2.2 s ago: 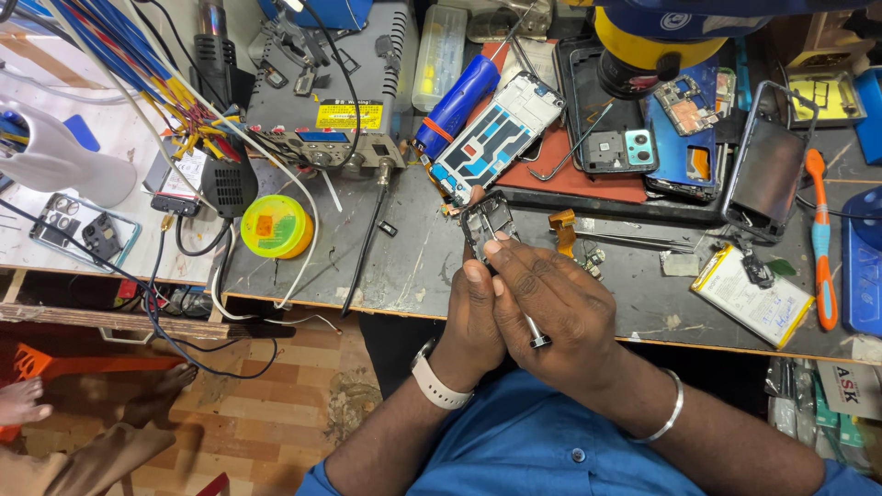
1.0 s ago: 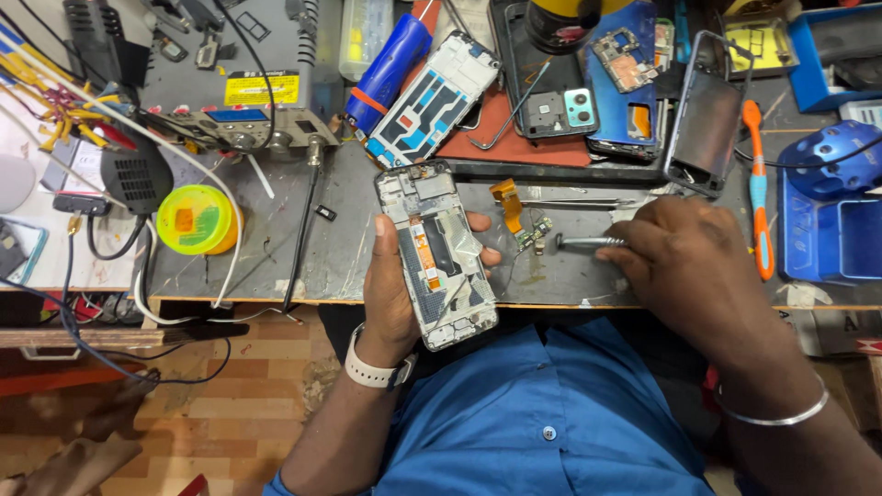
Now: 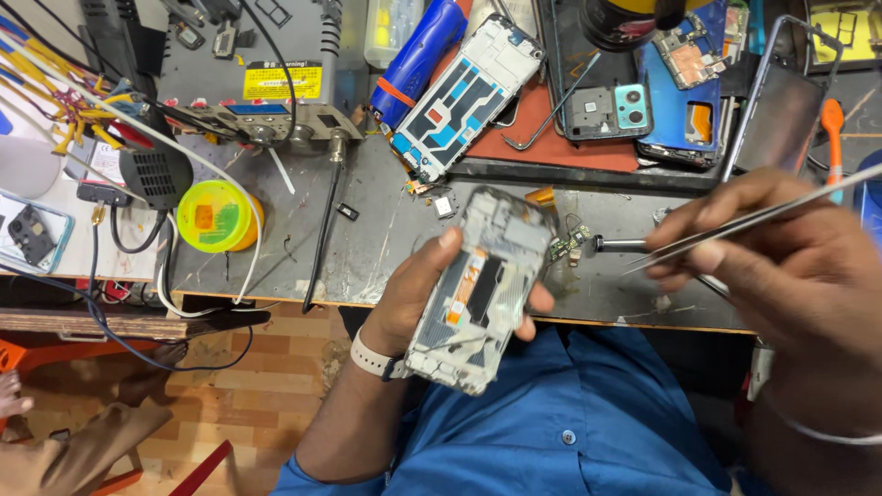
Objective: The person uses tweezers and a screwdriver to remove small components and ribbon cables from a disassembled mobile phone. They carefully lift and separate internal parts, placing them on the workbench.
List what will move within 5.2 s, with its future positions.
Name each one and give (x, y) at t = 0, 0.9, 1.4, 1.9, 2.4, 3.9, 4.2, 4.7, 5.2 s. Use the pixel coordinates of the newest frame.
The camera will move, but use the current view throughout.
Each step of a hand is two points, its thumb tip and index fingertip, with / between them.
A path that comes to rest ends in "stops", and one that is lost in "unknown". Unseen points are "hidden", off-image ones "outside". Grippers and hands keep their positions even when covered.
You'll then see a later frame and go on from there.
stripped phone chassis with orange ribbon cable: (480, 291) (480, 307) (480, 311) (478, 311) (473, 313) (481, 320) (484, 321) (479, 319) (472, 319)
long metal tweezers: (755, 220) (679, 270) (675, 282) (673, 282) (671, 280) (683, 286) (691, 286) (685, 283) (682, 307)
left hand: (449, 226)/(530, 246) (466, 231)/(541, 271) (467, 232)/(544, 268) (464, 236)/(539, 271) (459, 236)/(536, 270) (467, 240)/(545, 280) (474, 243)/(549, 282) (471, 241)/(545, 277) (468, 241)/(543, 276)
right hand: (708, 245)/(704, 216) (602, 266)/(610, 246) (599, 273)/(608, 252) (599, 273)/(604, 256) (603, 279)/(603, 260) (610, 276)/(611, 253) (609, 277)/(612, 260) (602, 278)/(599, 261) (593, 286)/(602, 270)

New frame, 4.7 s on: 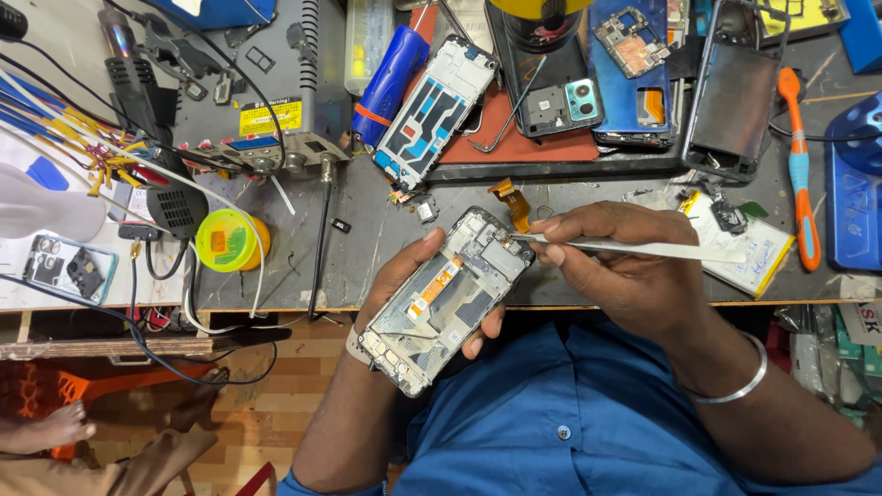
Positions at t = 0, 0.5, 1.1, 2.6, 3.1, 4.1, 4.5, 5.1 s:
stripped phone chassis with orange ribbon cable: (446, 300) (441, 301) (438, 300) (438, 304) (464, 303) (465, 302) (466, 301) (469, 292)
long metal tweezers: (627, 247) (625, 268) (617, 275) (612, 285) (637, 271) (584, 293) (559, 305) (567, 290)
left hand: (434, 230)/(503, 256) (432, 230)/(503, 256) (428, 229)/(495, 258) (436, 233)/(500, 259) (460, 234)/(523, 271) (447, 233)/(511, 267) (443, 235)/(506, 278) (436, 233)/(509, 246)
right hand: (551, 250)/(545, 234) (541, 257)/(545, 240) (537, 259)/(542, 248) (530, 264)/(531, 250) (551, 260)/(556, 243) (516, 255)/(518, 238) (504, 261)/(498, 245) (514, 265)/(510, 235)

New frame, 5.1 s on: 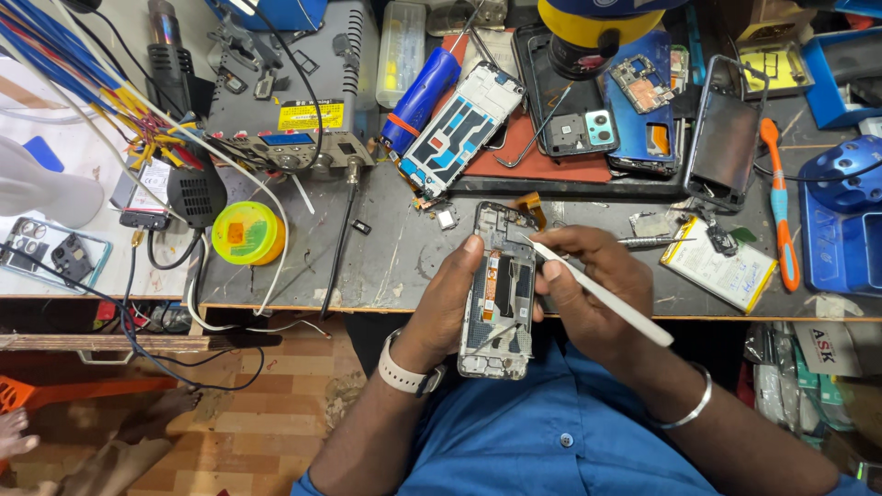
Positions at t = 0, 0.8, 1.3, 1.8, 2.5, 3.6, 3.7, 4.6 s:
long metal tweezers: (597, 289) (652, 239) (675, 240) (660, 244) (621, 235) (576, 280) (585, 262) (591, 250)
left hand: (473, 231)/(536, 250) (466, 228)/(505, 194) (468, 230)/(506, 196) (469, 232)/(509, 197) (473, 228)/(517, 199) (457, 229)/(499, 203) (457, 225)/(494, 192) (482, 261)/(490, 194)
right hand: (547, 264)/(543, 238) (601, 250)/(603, 230) (611, 259)/(606, 232) (615, 246)/(606, 218) (571, 231)/(564, 206) (532, 258)/(532, 226) (542, 253)/(531, 221) (562, 239)/(538, 208)

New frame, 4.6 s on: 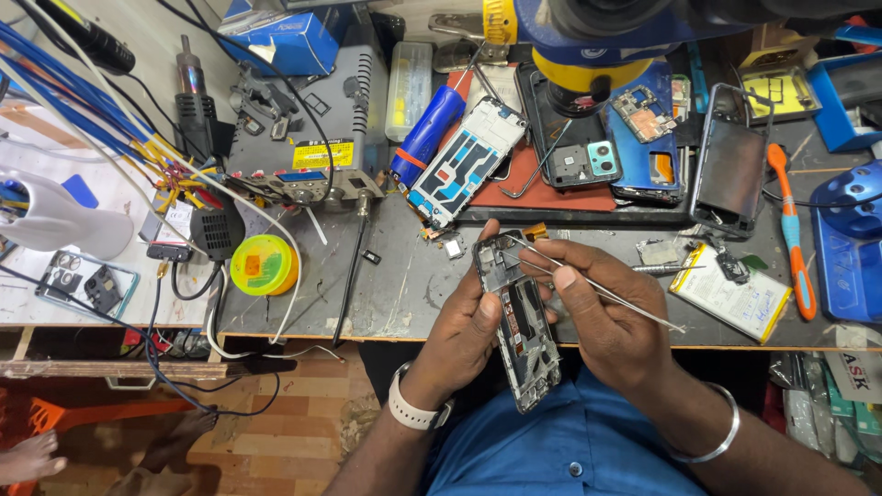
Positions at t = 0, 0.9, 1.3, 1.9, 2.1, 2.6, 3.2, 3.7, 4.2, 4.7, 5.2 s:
stripped phone chassis with orange ribbon cable: (517, 322) (512, 318) (511, 321) (508, 318) (503, 318) (492, 321) (494, 320) (496, 317) (500, 319) (504, 319) (517, 324)
long metal tweezers: (597, 287) (576, 306) (591, 278) (560, 323) (545, 334) (626, 286) (684, 260) (677, 258) (701, 260) (686, 248) (663, 211)
left hand: (486, 299)/(496, 229) (468, 291)/(485, 229) (466, 293)/(491, 228) (468, 290)/(496, 232) (467, 291)/(491, 231) (452, 274)/(520, 290) (500, 277)/(529, 317) (508, 278)/(531, 319) (521, 274)/(537, 313) (526, 271)/(538, 317) (542, 277)/(538, 334)
right hand: (566, 276)/(542, 245) (538, 287)/(523, 255) (561, 268)/(532, 244) (527, 293)/(516, 263) (516, 300)/(502, 270) (576, 276)/(581, 251) (612, 268)/(622, 254) (608, 268)/(616, 257) (621, 268)/(629, 255) (600, 265)/(611, 247) (595, 257)/(594, 249)

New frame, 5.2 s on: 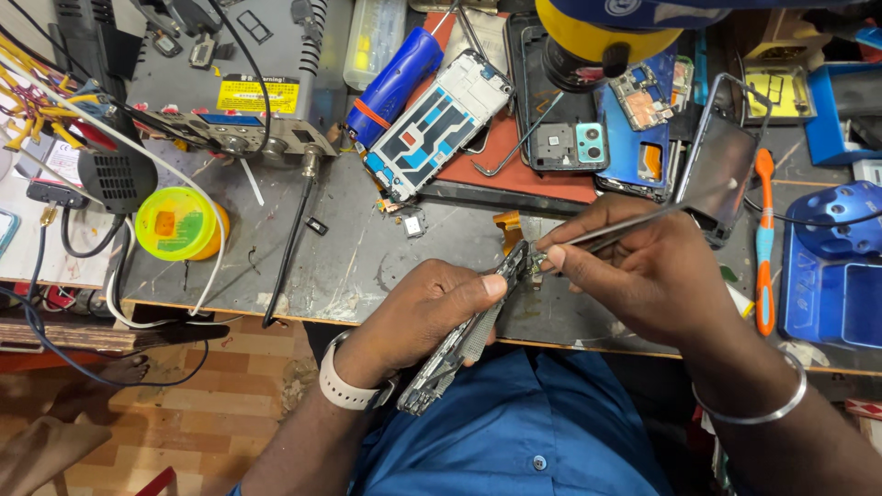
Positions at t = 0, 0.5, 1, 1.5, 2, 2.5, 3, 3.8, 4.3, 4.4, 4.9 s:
stripped phone chassis with orange ribbon cable: (463, 329) (461, 323) (448, 320) (449, 326) (455, 339) (453, 341) (453, 331) (453, 325) (423, 304) (411, 299) (379, 273)
long metal tweezers: (637, 220) (658, 217) (616, 284) (535, 304) (528, 312) (530, 346) (529, 294) (529, 218) (563, 208) (549, 224) (492, 203)
left hand: (496, 281)/(486, 341) (488, 277)/(491, 322) (476, 278)/(487, 321) (477, 285)/(492, 329) (488, 316)/(526, 283) (488, 325)/(523, 279) (484, 305)/(527, 281) (481, 274)/(497, 317) (413, 236)/(481, 260) (390, 229)/(466, 252) (324, 212)/(400, 207)
right hand: (558, 262)/(557, 252) (577, 250)/(571, 241) (560, 285)/(563, 258) (544, 281)/(527, 263) (552, 289)/(539, 273) (550, 296)/(544, 286) (550, 292)/(538, 271) (543, 278)/(536, 278) (552, 264)/(551, 260) (552, 272)/(550, 259) (518, 267)/(524, 251)

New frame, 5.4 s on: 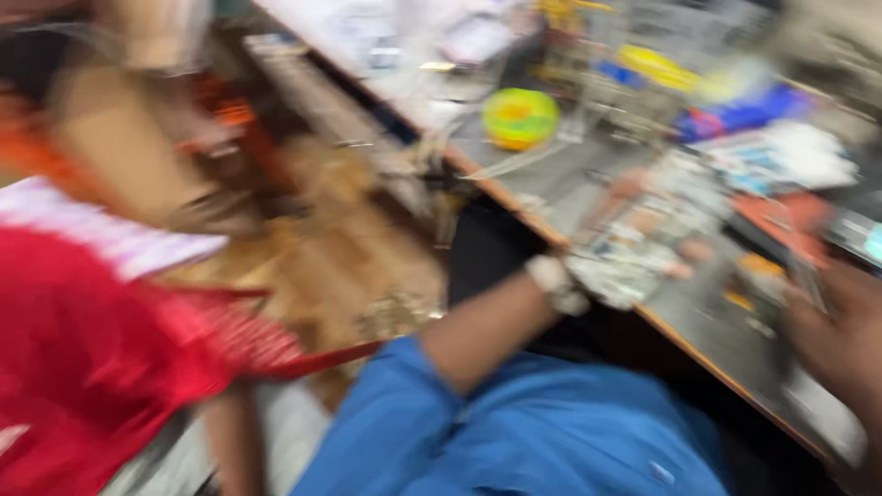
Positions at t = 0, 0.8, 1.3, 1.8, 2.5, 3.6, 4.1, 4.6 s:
stripped phone chassis with orange ribbon cable: (650, 230) (622, 245) (660, 261) (675, 260) (677, 251) (675, 235) stops
long metal tweezers: (766, 279) (809, 344) (856, 364) outside outside (815, 358) (815, 361) (820, 349)
left hand: (636, 167)/(705, 193) (612, 179)/(673, 234) (648, 200)/(711, 255) (660, 201)/(724, 246) (658, 192)/(727, 229) (652, 178)/(722, 202) stops

